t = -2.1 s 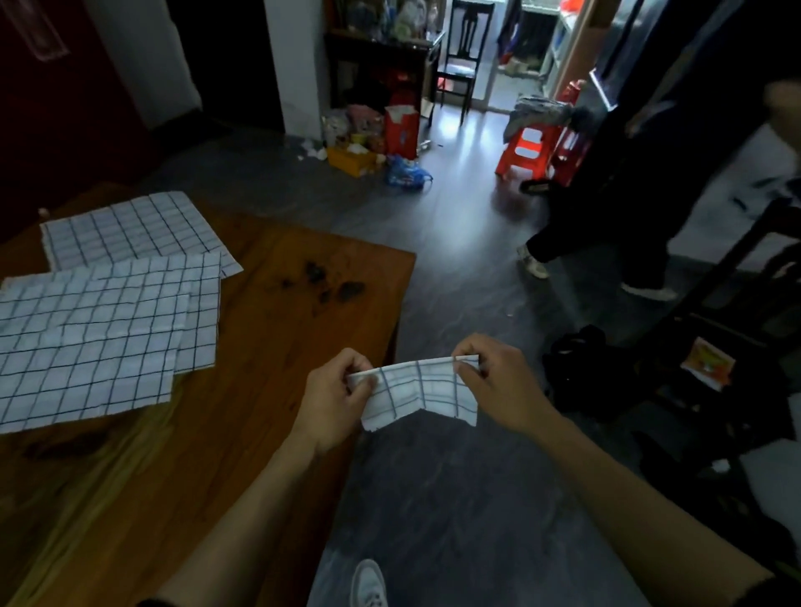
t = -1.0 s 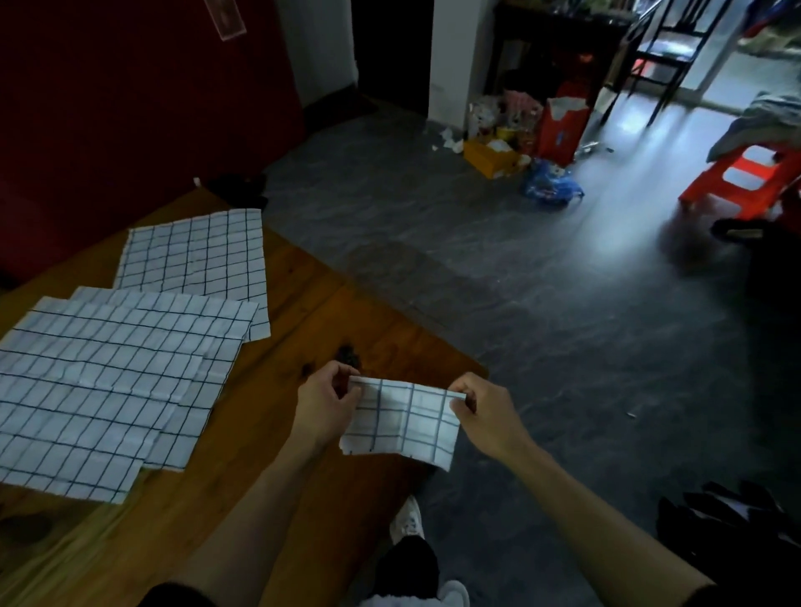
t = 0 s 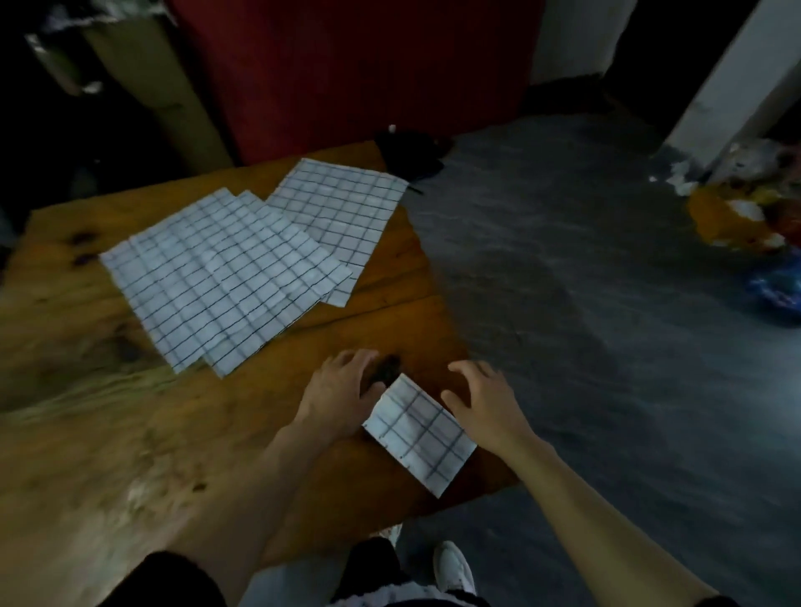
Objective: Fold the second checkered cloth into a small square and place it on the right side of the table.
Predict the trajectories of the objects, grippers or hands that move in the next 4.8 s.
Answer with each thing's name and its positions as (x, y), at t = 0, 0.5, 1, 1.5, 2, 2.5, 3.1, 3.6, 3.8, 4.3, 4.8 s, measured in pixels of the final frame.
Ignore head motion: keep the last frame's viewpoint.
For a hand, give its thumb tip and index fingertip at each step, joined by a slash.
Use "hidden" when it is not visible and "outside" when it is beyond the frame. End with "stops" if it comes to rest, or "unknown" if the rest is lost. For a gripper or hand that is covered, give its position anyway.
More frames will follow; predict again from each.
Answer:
left hand: (382, 380)/(376, 346) (169, 549)/(142, 505) outside outside outside outside outside outside outside outside (4, 212)/(25, 207)
right hand: (445, 389)/(448, 364) (264, 488)/(258, 429) outside outside outside outside outside outside outside outside (25, 239)/(54, 233)

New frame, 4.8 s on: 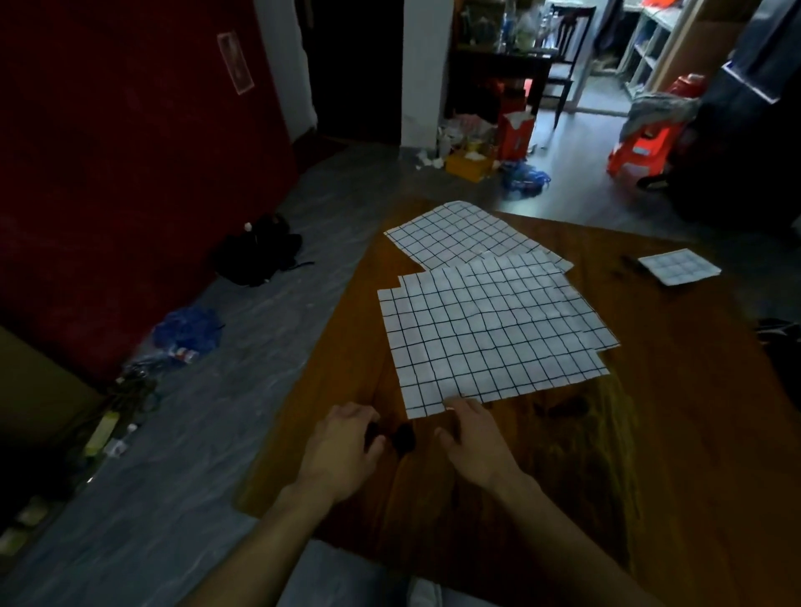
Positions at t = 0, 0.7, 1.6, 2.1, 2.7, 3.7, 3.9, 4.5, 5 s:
white checkered cloth: (486, 340) (486, 340) (471, 336) (477, 344) (486, 376) (478, 460) (483, 441) (481, 431) (474, 450)
left hand: (386, 434)/(383, 413) (408, 369)/(405, 356) (424, 360)/(419, 360) (451, 371)/(442, 368) (386, 388)/(392, 386) (373, 454)/(375, 454) (392, 400)/(392, 397) (424, 351)/(423, 349) (414, 359)/(407, 356)
right hand: (436, 429)/(443, 395) (418, 389)/(437, 370) (404, 393)/(433, 366) (439, 389)/(466, 364) (474, 432)/(487, 440) (581, 564)/(578, 553) (590, 496)/(590, 493) (583, 431)/(584, 433) (576, 450)/(587, 453)

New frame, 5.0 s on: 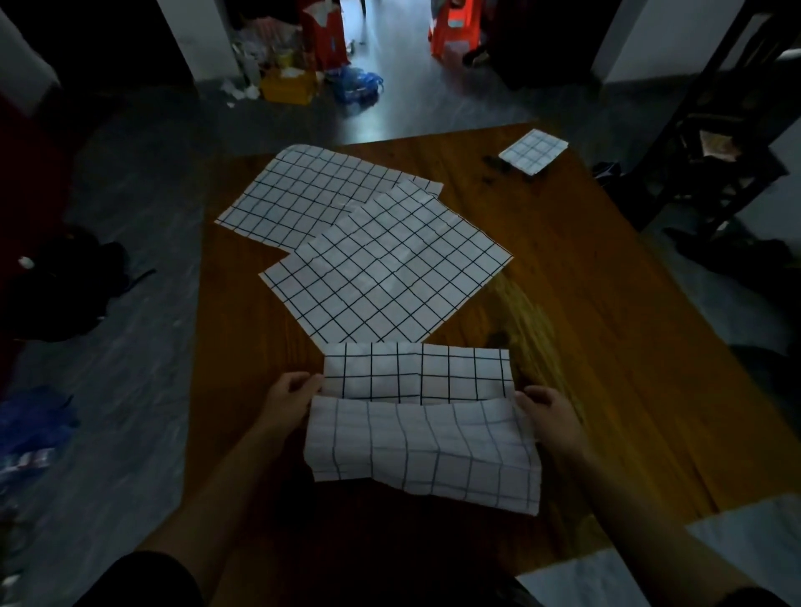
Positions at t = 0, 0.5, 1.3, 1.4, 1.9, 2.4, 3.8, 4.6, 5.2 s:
white checkered cloth: (422, 428) (416, 453) (419, 433) (421, 425) (427, 409) (424, 405) (414, 423) (416, 407) (416, 405)
left hand: (320, 378)/(311, 373) (293, 467)/(300, 450) (317, 476)/(314, 448) (321, 466)/(316, 445) (334, 458)/(336, 441) (338, 433)/(341, 425) (322, 429)/(304, 396) (331, 399)/(321, 374) (395, 471)/(394, 421)
right hand: (516, 395)/(524, 387) (515, 471)/(531, 447) (538, 425)/(542, 406) (541, 412)/(546, 393) (535, 373)/(549, 357) (533, 440)/(548, 417) (515, 431)/(533, 399) (498, 406)/(514, 370) (449, 469)/(455, 422)

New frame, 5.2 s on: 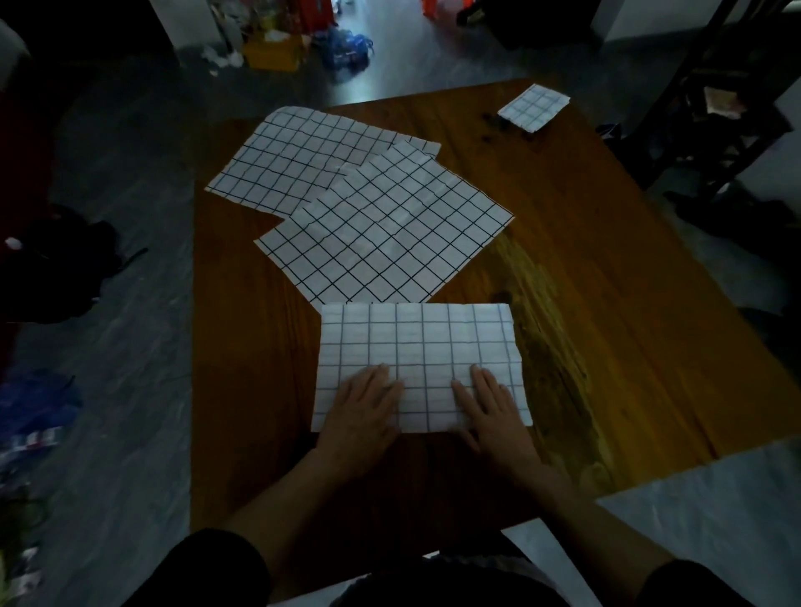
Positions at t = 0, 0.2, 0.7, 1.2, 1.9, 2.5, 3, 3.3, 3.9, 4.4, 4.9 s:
white checkered cloth: (419, 365) (418, 365) (417, 367) (418, 369) (424, 379) (457, 438) (467, 565) (417, 493) (391, 415) (403, 421) (404, 424)
left hand: (400, 429)/(398, 382) (376, 434)/(372, 388) (341, 425)/(366, 391) (357, 430)/(359, 417) (369, 397)/(372, 361) (376, 438)/(369, 429) (340, 500)/(322, 475) (317, 392)/(311, 390) (322, 366)/(325, 363) (353, 458)/(345, 437) (390, 405)/(378, 358)
right hand: (454, 425)/(459, 381) (491, 420)/(493, 378) (458, 440)/(455, 397) (437, 430)/(442, 385) (456, 393)/(439, 376) (551, 441)/(533, 428) (574, 490)/(555, 491) (500, 398)/(486, 401) (464, 348)/(447, 342) (486, 409)/(461, 388) (421, 403)/(421, 353)

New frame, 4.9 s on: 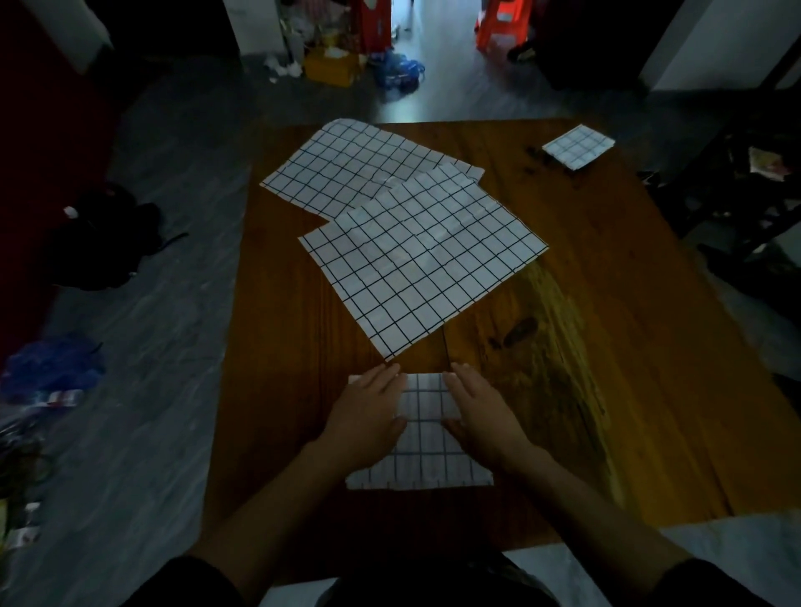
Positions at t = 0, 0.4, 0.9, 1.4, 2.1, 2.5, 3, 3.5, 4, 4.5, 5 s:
white checkered cloth: (422, 431) (420, 432) (419, 433) (419, 433) (407, 428) (422, 368) (435, 332) (439, 331) (425, 343) (425, 369) (423, 395)
left hand: (411, 410)/(404, 363) (422, 429)/(402, 378) (401, 412)/(403, 372) (384, 405)/(380, 365) (400, 369)/(400, 362) (365, 380)/(367, 367) (378, 305)/(378, 306) (391, 317)/(398, 293) (373, 326)/(380, 312) (375, 347)/(378, 335) (386, 374)/(378, 346)
right hand: (440, 414)/(446, 365) (424, 433)/(427, 375) (429, 419)/(426, 369) (442, 400)/(442, 362) (417, 377)/(419, 376) (457, 349)/(453, 347) (476, 342)/(467, 326) (491, 329)/(491, 335) (493, 329)/(483, 329) (474, 350)/(475, 334) (455, 386)/(459, 353)

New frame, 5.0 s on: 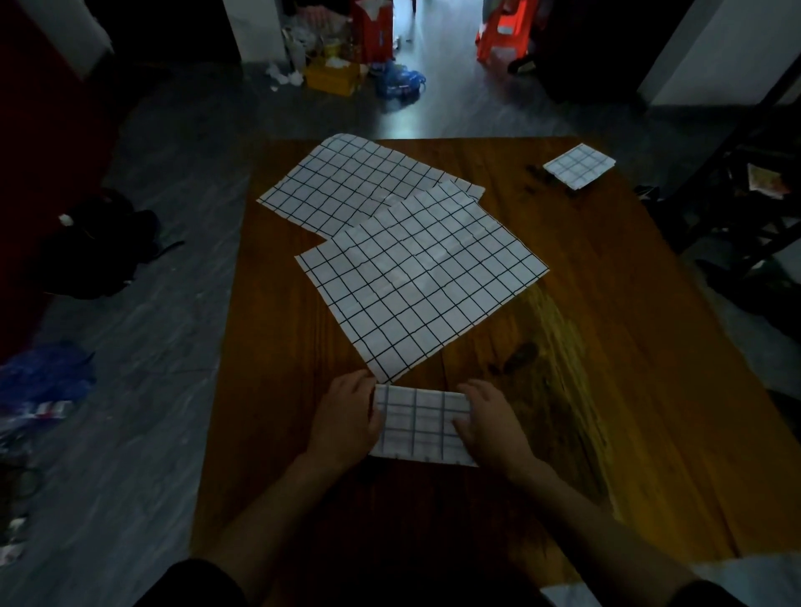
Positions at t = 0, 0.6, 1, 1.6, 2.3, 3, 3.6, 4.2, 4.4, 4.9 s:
white checkered cloth: (421, 426) (419, 425) (424, 425) (427, 430) (485, 404) outside outside outside outside outside
left hand: (383, 404)/(374, 373) (397, 441)/(397, 386) (393, 427)/(394, 386) (391, 413)/(397, 383) (440, 377)/(438, 375) outside outside outside outside outside
right hand: (453, 416)/(458, 381) (438, 440)/(441, 392) (463, 437)/(453, 394) (463, 418)/(456, 382) (539, 405)/(537, 400) outside outside outside outside outside

